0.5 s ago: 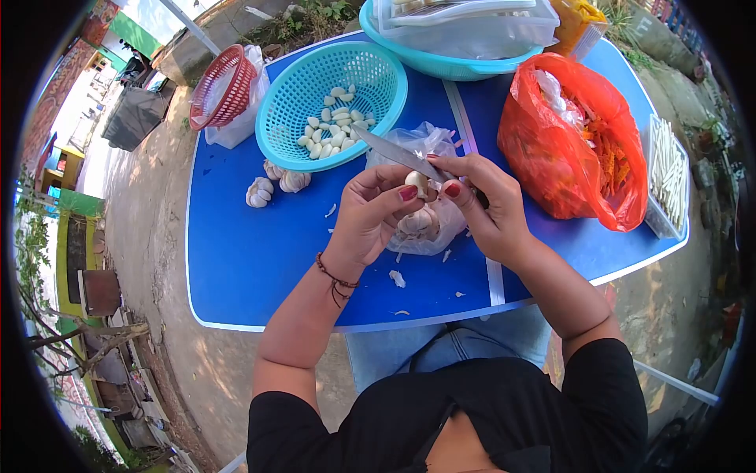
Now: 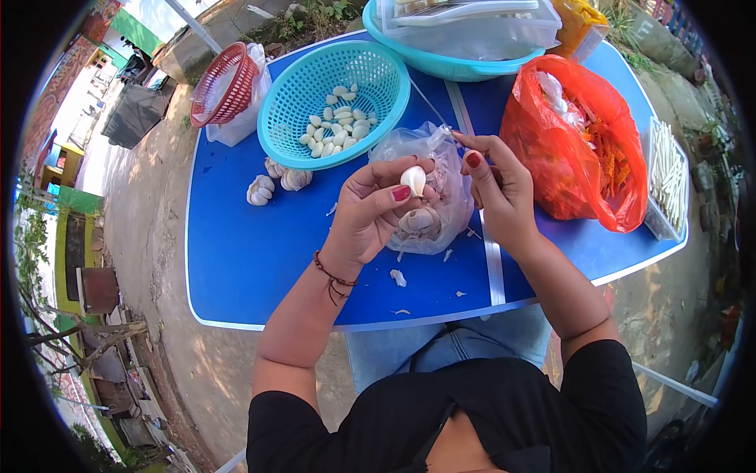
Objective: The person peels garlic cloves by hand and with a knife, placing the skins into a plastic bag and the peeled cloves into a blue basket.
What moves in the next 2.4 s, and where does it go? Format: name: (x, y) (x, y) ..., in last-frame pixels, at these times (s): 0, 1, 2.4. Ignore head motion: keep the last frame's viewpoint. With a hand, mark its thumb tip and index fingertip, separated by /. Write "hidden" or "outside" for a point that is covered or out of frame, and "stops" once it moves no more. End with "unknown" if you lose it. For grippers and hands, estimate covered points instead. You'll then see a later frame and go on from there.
steel kitchen knife: (446, 125) (409, 187) (447, 123)
right hand: (466, 160)/(458, 146) (437, 205)/(426, 165) (469, 157)/(456, 142)

